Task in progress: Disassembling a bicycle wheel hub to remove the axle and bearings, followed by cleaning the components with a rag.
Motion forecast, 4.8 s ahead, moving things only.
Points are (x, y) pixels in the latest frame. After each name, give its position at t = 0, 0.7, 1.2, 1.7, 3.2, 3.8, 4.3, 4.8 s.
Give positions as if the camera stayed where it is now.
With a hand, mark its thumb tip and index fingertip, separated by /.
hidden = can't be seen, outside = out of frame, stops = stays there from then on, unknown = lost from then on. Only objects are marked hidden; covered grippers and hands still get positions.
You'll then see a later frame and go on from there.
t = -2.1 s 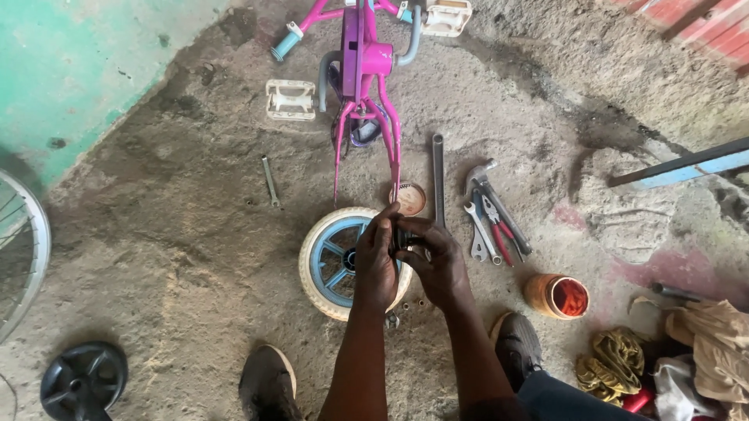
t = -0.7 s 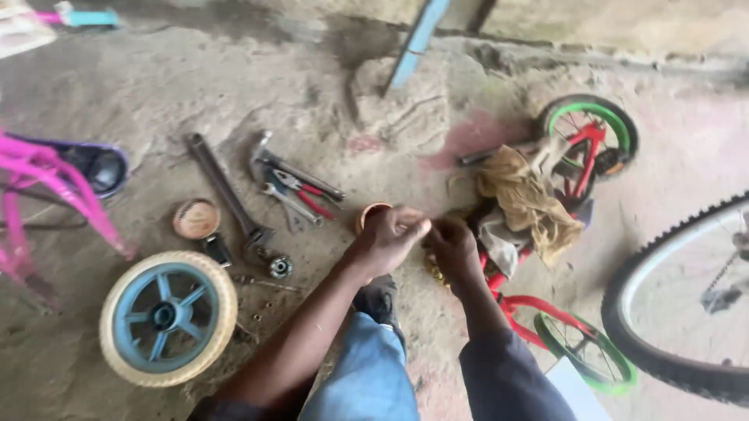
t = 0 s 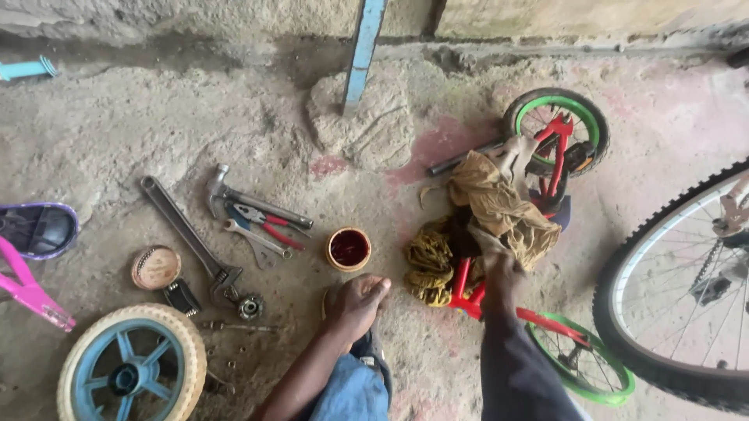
tan rag: (503, 208) (462, 210) (516, 221) (116, 372) outside outside outside outside
left hand: (386, 283)/(387, 292) (378, 284)/(385, 285) (328, 285)/(336, 287) outside/(65, 301) outside outside outside outside
right hand: (503, 250)/(492, 256) (432, 238)/(455, 189) (487, 265)/(488, 263) (77, 418)/(72, 398) unknown

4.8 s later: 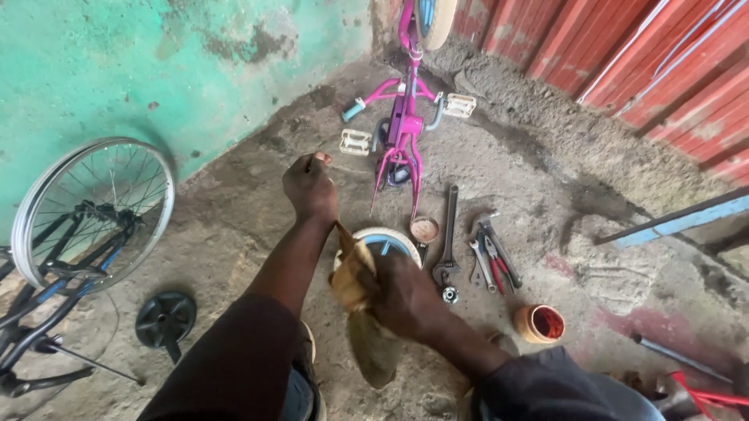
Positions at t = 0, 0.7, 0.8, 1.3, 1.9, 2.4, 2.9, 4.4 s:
small blue wheel with white tire: (384, 249) (377, 262) (376, 268) (395, 259) (507, 243) (450, 183) (441, 178) (402, 197)
tan rag: (363, 304) (557, 209) (550, 235) (552, 229) (451, 188) (474, 191) (460, 180) (478, 176)
left hand: (317, 155)/(328, 159) (369, 271)/(361, 269) (371, 277)/(358, 268) (385, 280)/(372, 273) (426, 206)/(421, 194) (413, 67)/(420, 54) (401, 153)/(418, 165) (331, 205)/(342, 208)
right hand: (351, 284)/(365, 293) (541, 147)/(493, 146) (510, 161)/(485, 163) (488, 197)/(501, 198) (418, 218)/(415, 194) (430, 196)/(431, 182) (435, 197)/(435, 194) (458, 177)/(466, 170)

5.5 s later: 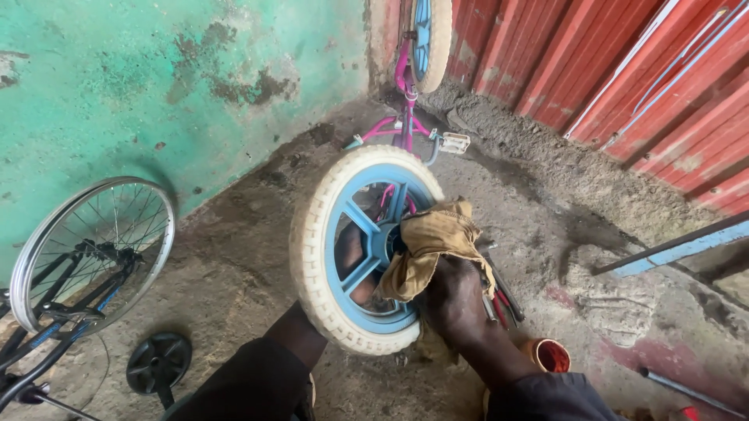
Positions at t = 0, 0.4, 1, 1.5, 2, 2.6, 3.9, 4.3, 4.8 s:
small blue wheel with white tire: (372, 248) (374, 253) (375, 241) (363, 235) (360, 240) (370, 238) (378, 193) (390, 192) (393, 183)
tan rag: (433, 243) (429, 246) (427, 236) (425, 238) (426, 258) (413, 248) (453, 269) (437, 219) (429, 245)
left hand: (326, 259)/(337, 259) (320, 262)/(332, 262) (328, 266)/(340, 265) (327, 270)/(340, 269) (325, 271)/(340, 271) (323, 266)/(340, 267) (369, 189)/(361, 177) (389, 199)/(379, 172) (408, 212)/(390, 172)
right hand: (409, 274)/(422, 285) (396, 266)/(409, 270) (410, 261)/(410, 253) (395, 250)/(402, 261) (401, 258)/(420, 267) (395, 275)/(402, 251) (471, 227)/(465, 229) (424, 256)/(426, 238) (427, 242)/(411, 233)

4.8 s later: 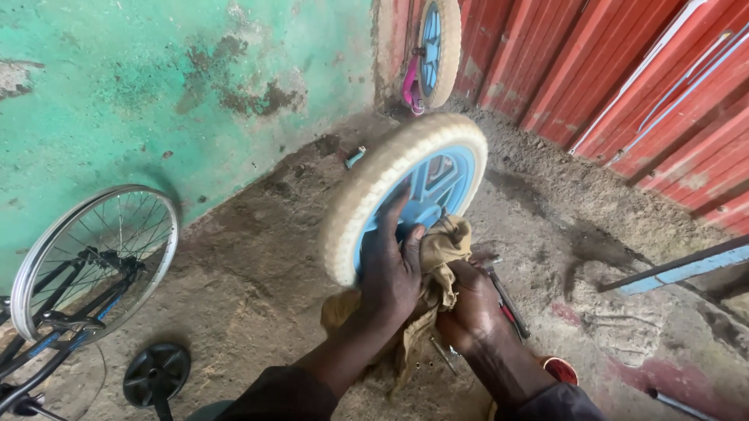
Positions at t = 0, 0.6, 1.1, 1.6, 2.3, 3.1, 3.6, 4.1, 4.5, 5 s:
small blue wheel with white tire: (406, 199) (385, 244) (389, 221) (417, 201) (384, 222) (419, 229) (413, 229) stops
tan rag: (439, 260) (417, 262) (408, 303) (521, 274) (448, 288) (439, 284) (434, 292) (431, 296) (434, 321) (480, 274)
left hand: (421, 227)/(404, 188) (401, 233)/(402, 221) (393, 224)/(396, 201) (400, 209)/(406, 179) (399, 194)/(394, 160) (344, 217)/(351, 198) (323, 224)/(337, 210) (313, 226)/(334, 218) (309, 178)/(347, 185) (281, 176)/(336, 194)
right hand: (438, 257)/(421, 248) (429, 281)/(410, 255) (451, 242)/(434, 233) (532, 222)/(514, 207) (453, 287)/(435, 266) (425, 274)/(440, 234) (421, 280)/(435, 240) (430, 284)/(450, 254) (433, 301)/(446, 294) (471, 229)/(472, 261)

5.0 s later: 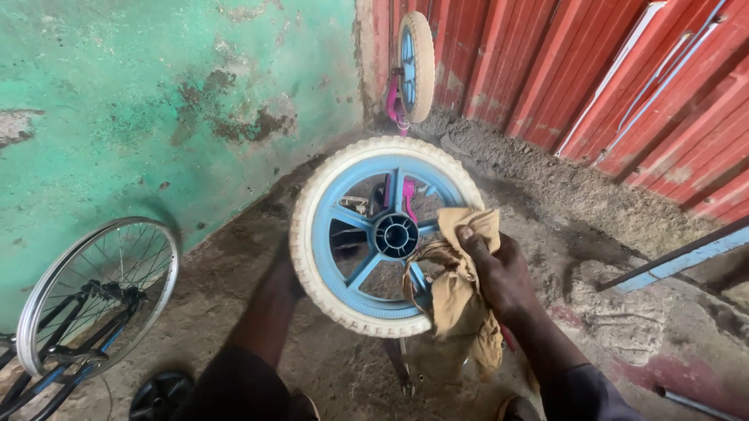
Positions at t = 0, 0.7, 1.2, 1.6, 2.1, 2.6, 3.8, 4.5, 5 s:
small blue wheel with white tire: (389, 236) (332, 327) (317, 311) stops
tan rag: (463, 275) (520, 337) (511, 294) (494, 301) (480, 322) (442, 254) (458, 239) (440, 249) (446, 262)
metal axle with cone nut: (442, 357) (442, 357) (442, 357) (442, 357) (442, 369) (398, 317) (436, 210) (428, 228) (424, 225)
left hand: (269, 194)/(325, 208) (315, 307)/(307, 319) (311, 325)/(298, 334) (430, 373)/(431, 381) (437, 364)/(431, 376) (398, 319)/(404, 321) (434, 243)/(427, 220) (426, 242)/(428, 239) (418, 233)/(427, 223)
right hand: (451, 232)/(457, 263) (495, 277)/(507, 276) (509, 262)/(529, 250) (506, 272)/(509, 262) (513, 330)/(499, 309) (482, 236)/(462, 232) (456, 214)/(441, 206) (440, 217)/(443, 229) (464, 214)/(447, 214)

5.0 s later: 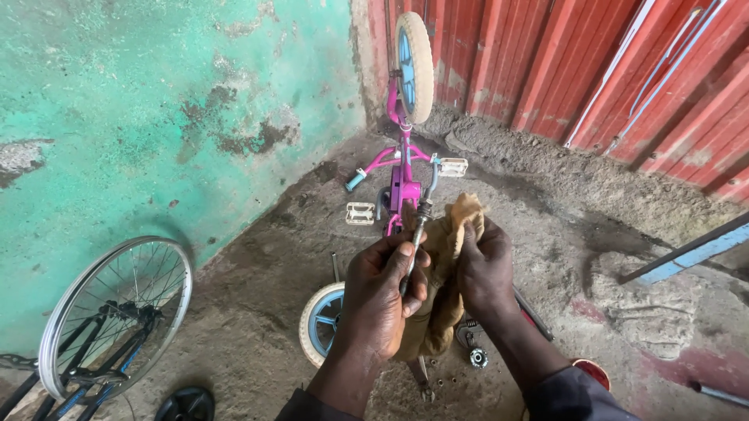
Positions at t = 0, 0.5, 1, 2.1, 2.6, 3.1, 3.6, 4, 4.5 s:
tan rag: (445, 275) (458, 265) (463, 269) (443, 299) (433, 275) (434, 304) (408, 321) (435, 289) (430, 320)
metal axle with cone nut: (414, 243) (406, 230) (385, 223) (397, 246) (394, 250) (376, 230) (391, 237) (399, 234) (398, 241)
left hand: (411, 248)/(421, 237) (400, 259)/(397, 236) (379, 243)/(381, 236) (406, 261)/(404, 256) (396, 261)/(407, 269) (396, 254)/(387, 245) (397, 256)/(396, 250) (389, 258)/(399, 252) (402, 270)/(400, 253)
right hand: (461, 223)/(443, 224) (486, 208)/(469, 209) (489, 205)/(480, 210) (416, 229)/(431, 248) (418, 239)/(442, 249) (409, 257)/(419, 242) (421, 258)/(423, 256) (428, 244)/(433, 235) (415, 262)/(417, 248)

